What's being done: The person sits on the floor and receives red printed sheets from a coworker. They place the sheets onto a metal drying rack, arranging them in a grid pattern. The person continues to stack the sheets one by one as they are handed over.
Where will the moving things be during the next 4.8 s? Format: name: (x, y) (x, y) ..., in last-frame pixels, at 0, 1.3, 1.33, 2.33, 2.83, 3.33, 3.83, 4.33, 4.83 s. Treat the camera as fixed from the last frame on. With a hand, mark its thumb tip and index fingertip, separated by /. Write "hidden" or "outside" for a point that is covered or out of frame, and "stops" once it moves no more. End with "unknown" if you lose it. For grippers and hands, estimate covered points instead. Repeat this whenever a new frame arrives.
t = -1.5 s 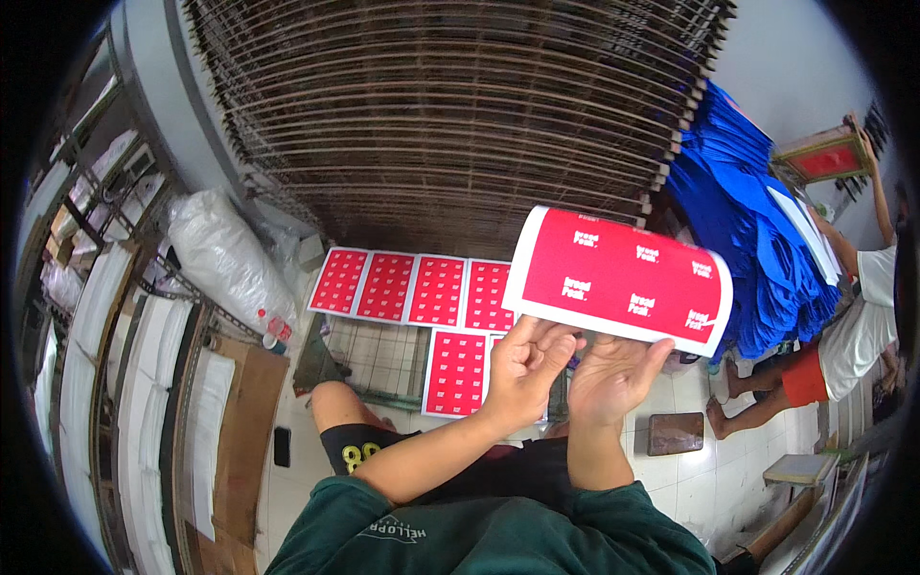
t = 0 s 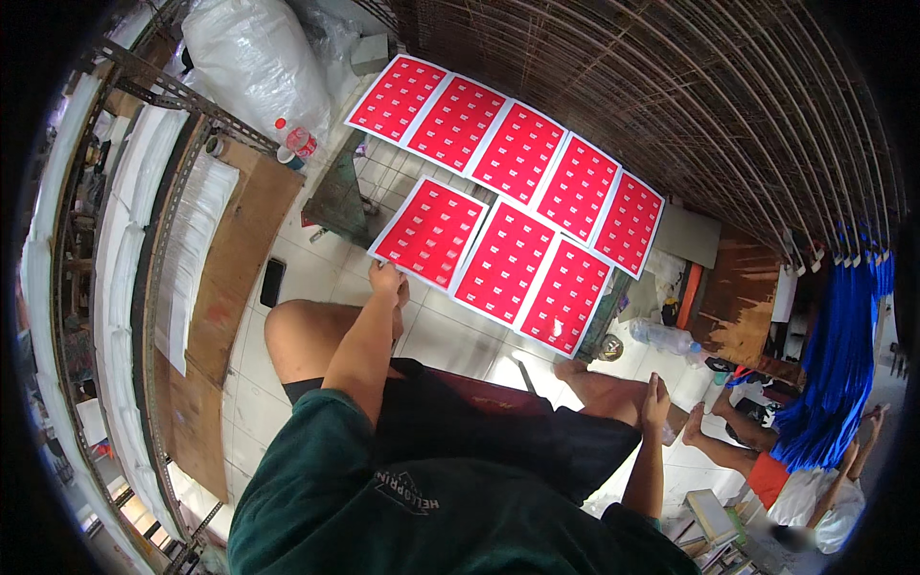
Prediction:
left hand: (394, 257)/(389, 252) (403, 277)/(391, 271) (404, 277)/(391, 270) (402, 263)/(393, 262) (417, 232)/(401, 235) (528, 413)/(539, 378) (490, 363)/(484, 343) (499, 371)/(484, 356) (502, 371)/(491, 351)
right hand: (656, 376)/(655, 375) (660, 382)/(657, 382) (660, 382)/(659, 382) (655, 385)/(656, 386) (648, 381)/(647, 379) (657, 385)/(658, 379) (819, 448)/(823, 444) (847, 411)/(847, 409) (844, 422)/(845, 414)

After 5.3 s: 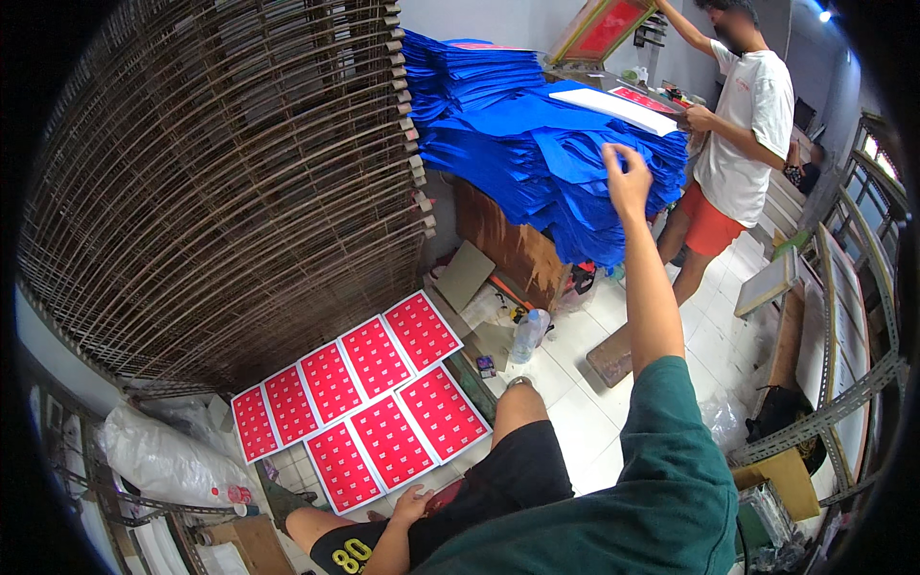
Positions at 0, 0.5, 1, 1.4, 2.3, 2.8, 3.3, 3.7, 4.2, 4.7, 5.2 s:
red printed sheet with white border: (643, 101) (643, 101) (653, 111) (618, 63) (289, 433) (235, 445) (263, 485) (306, 497) (311, 488) stops
left hand: (432, 492)/(422, 489) (429, 495)/(419, 491) (424, 500)/(412, 495) (430, 485)/(417, 477) (293, 463)/(271, 438) (220, 475)/(212, 468) (251, 507)/(245, 508) (309, 534)/(302, 536) (320, 530)/(313, 533) stops
right hand: (613, 147)/(618, 148) (702, 136)/(680, 141) (700, 136)/(680, 129) (697, 95)/(681, 78) (358, 431)/(321, 407) (397, 494)/(384, 467) (467, 455)/(471, 440) (467, 452)/(475, 441) (501, 449)/(510, 433) (494, 438)/(510, 427) (490, 438)/(502, 429)

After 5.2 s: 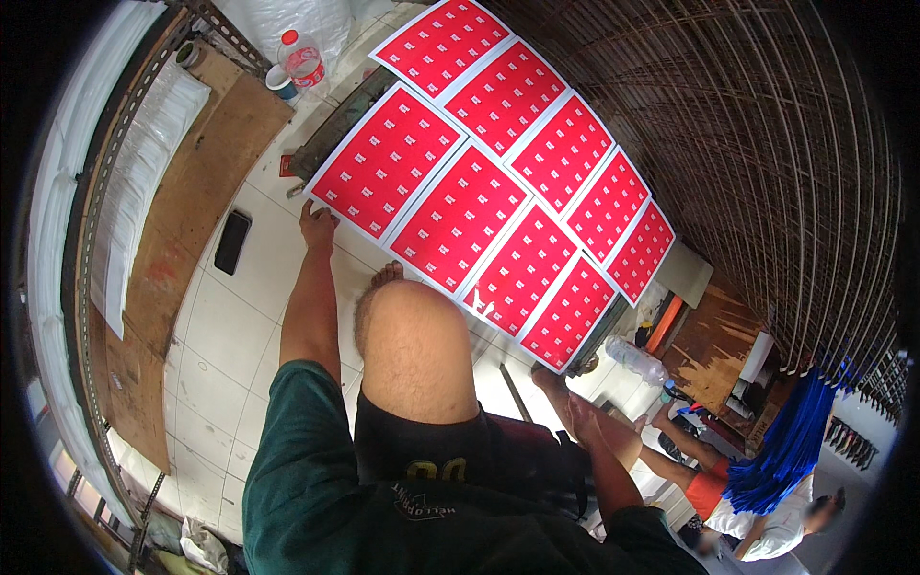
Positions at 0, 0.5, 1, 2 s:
left hand: (328, 210)/(312, 198) (330, 210)/(314, 196) (320, 210)/(300, 201) (749, 272)/(811, 232)
right hand: (571, 401)/(573, 396) (573, 396)/(572, 393) (574, 387)/(580, 375) (709, 318)/(721, 312)

